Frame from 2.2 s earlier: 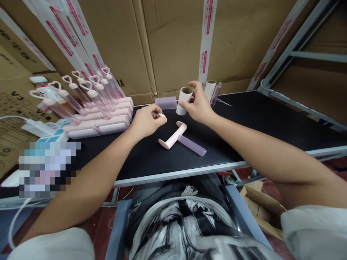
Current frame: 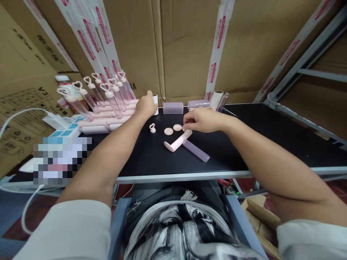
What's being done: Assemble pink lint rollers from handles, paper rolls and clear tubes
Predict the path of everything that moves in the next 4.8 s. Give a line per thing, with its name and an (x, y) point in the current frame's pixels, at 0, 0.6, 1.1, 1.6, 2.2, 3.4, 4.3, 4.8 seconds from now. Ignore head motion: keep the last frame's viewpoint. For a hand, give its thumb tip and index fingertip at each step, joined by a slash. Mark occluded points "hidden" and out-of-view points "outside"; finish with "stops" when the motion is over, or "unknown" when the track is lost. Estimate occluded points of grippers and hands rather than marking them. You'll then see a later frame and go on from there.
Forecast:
pink roller bracket: (179, 141) (178, 135) (164, 117) (171, 121) (155, 105) hidden (172, 116) (175, 114)
clear purple tube: (196, 151) (199, 142) (177, 121) (183, 120) (221, 80) hidden (181, 112) (185, 111)
pink round end cap: (169, 131) (169, 131) (169, 131) (169, 131) (169, 131) (169, 131) (168, 124) (168, 120)
left hand: (155, 106)/(152, 96) (168, 106)/(162, 113) (170, 110)/(177, 116) (179, 124)/(178, 123) (165, 110)/(164, 109) (129, 131)/(117, 120) (194, 141)/(187, 128) (192, 135)/(187, 122)
right hand: (185, 127)/(190, 129) (189, 143)/(198, 141) (174, 129)/(183, 122) (178, 130)/(179, 127) (207, 94)/(204, 93) unknown

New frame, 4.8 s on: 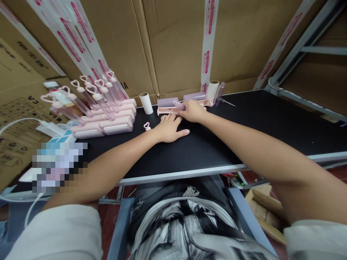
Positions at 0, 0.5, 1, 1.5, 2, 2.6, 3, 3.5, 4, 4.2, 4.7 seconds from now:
clear purple tube: (180, 106) (180, 105) (187, 92) (181, 96) (176, 99) (175, 102) (175, 101) (175, 102) (174, 102) (174, 99) (162, 90)
pink heart-loop cap: (147, 126) (147, 126) (147, 126) (150, 129) (163, 112) (162, 113) (162, 113) (162, 113) (162, 113) hidden hidden
left hand: (189, 131)/(183, 117) (188, 128)/(182, 114) (187, 128)/(183, 116) (150, 128)/(146, 126) (161, 109)/(160, 109) (157, 103)/(156, 97) (148, 104)/(139, 90) (156, 100)/(147, 93) (153, 100)/(151, 89) (165, 108)/(163, 106) unknown
right hand: (178, 113)/(183, 115) (179, 113)/(182, 113) (183, 96)/(188, 98) (178, 98)/(184, 102) (174, 104)/(178, 105) (173, 108)/(176, 107) (174, 107)/(176, 104) (179, 99)/(182, 100) (176, 103)/(177, 101) (172, 103)/(175, 102) (161, 91)/(165, 93)

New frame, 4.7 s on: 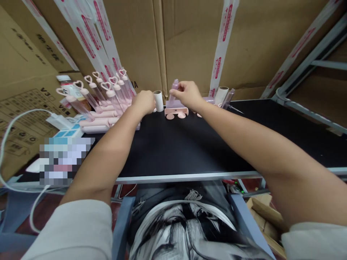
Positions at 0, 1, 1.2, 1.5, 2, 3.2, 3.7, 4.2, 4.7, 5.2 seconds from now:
clear purple tube: (173, 92) (161, 106) stops
translucent roller cover: (123, 127) (123, 127) (123, 127) (123, 127) (123, 127) (152, 125) (188, 108) (182, 112) (177, 118) (177, 118)
pink roller bracket: (123, 120) (123, 120) (123, 120) (123, 120) (123, 120) (150, 117) (179, 104) (144, 80) (156, 85) (163, 89)
clear purple tube: (117, 106) (117, 106) (117, 106) (117, 106) (117, 106) (142, 101) (162, 93) (115, 78) (127, 76) (137, 81)
pink heart-loop cap: (108, 89) (108, 89) (108, 89) (108, 89) (108, 89) (135, 79) (141, 80) (89, 70) (102, 62) (112, 66)
white paper roll: hidden hidden hidden hidden hidden hidden hidden (154, 85) (165, 92) (171, 97)
right hand: (171, 93)/(176, 95) (160, 102)/(165, 105) (173, 85)/(178, 94) (204, 96)/(201, 99) unknown

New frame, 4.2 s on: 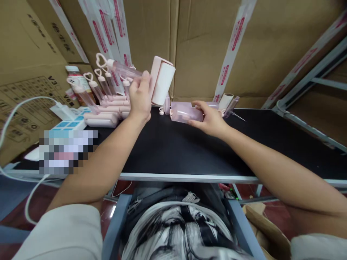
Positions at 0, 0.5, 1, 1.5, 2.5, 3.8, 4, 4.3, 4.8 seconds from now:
translucent roller cover: (187, 113) (181, 119) stops
pink roller bracket: (155, 78) (166, 84) (174, 89) (201, 103) (208, 102) (206, 107) (203, 112) (200, 116) (189, 126)
clear purple tube: (129, 72) (142, 71) (152, 77) (184, 99) (191, 105) (188, 116) (185, 122) (183, 127) (175, 136)
pink heart-loop cap: (105, 62) (119, 55) (129, 60) (165, 92) (174, 104) (156, 117) (158, 117) (158, 119) (160, 125)
white paper roll: (164, 84) (174, 92) (180, 97) (210, 106) (219, 101) (217, 106) (212, 111) (208, 114) (196, 122)
left hand: (145, 65)/(150, 79) (158, 72)/(158, 86) (172, 81)/(168, 92) (166, 78)/(164, 84) (180, 109)/(171, 113) (157, 117)/(154, 119) (157, 117)/(154, 119) (157, 118)/(155, 120) (178, 105)/(172, 112)
right hand: (187, 122)/(190, 106) (183, 124)/(182, 114) (183, 122)/(184, 107) (202, 104)/(201, 100) (208, 94)/(210, 98) (207, 104)/(208, 103) (201, 111)/(203, 107) (198, 115)/(199, 112) (187, 126)/(188, 119)

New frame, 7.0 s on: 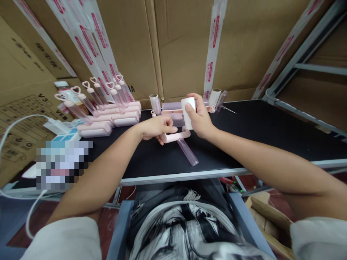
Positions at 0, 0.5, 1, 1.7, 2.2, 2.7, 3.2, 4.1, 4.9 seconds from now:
pink roller bracket: (177, 136) (179, 143) (179, 146) stops
clear purple tube: (188, 152) (182, 162) (183, 164) stops
white paper roll: (189, 113) (184, 118) (182, 116) (182, 125) (181, 126) (196, 107) (199, 104) (192, 107) (148, 107)
pink round end cap: hidden (178, 109) (177, 113) (175, 124) (174, 125) (178, 118) (189, 125) (169, 134) (169, 135)
left hand: (182, 131)/(170, 128) (174, 141)/(172, 137) (175, 119)/(171, 115) (175, 126)/(170, 122) (173, 128)/(171, 118) (178, 125)/(180, 116) (187, 131)/(193, 122) (171, 136)/(172, 133) (151, 100)/(142, 92)
right hand: (184, 105)/(185, 97) (178, 118)/(176, 105) (177, 123)/(172, 108) (178, 133)/(170, 118) (177, 133)/(170, 117) (195, 92)/(189, 97) (206, 89)/(196, 94) (191, 99)/(193, 91) (184, 119)/(189, 117)

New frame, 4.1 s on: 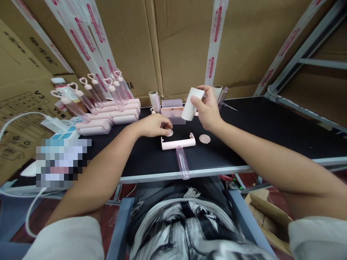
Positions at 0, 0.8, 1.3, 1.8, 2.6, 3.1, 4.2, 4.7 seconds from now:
pink roller bracket: (178, 144) (178, 144) (178, 144) (178, 144) (180, 134) (172, 115) (174, 116) (180, 128)
clear purple tube: (183, 162) (183, 162) (183, 162) (183, 162) (186, 153) (182, 119) (174, 147) (172, 154)
white paper roll: (192, 104) (147, 104) (147, 111) stops
pink round end cap: (204, 139) (204, 139) (205, 138) (191, 129) (185, 130) (180, 132) stops
left hand: (171, 133)/(171, 131) (150, 97)/(140, 88) (150, 105)/(147, 101) (169, 134)/(166, 134) (183, 135)/(174, 137) (179, 109)/(182, 112) (167, 117)/(172, 114) (174, 123)/(176, 125)
right hand: (191, 96)/(193, 87) (184, 116)/(189, 115) (206, 137)/(205, 133) (192, 128)/(198, 130) (184, 112)/(191, 121) (184, 125)/(179, 125) (178, 150)/(171, 148) (176, 158)/(169, 155)

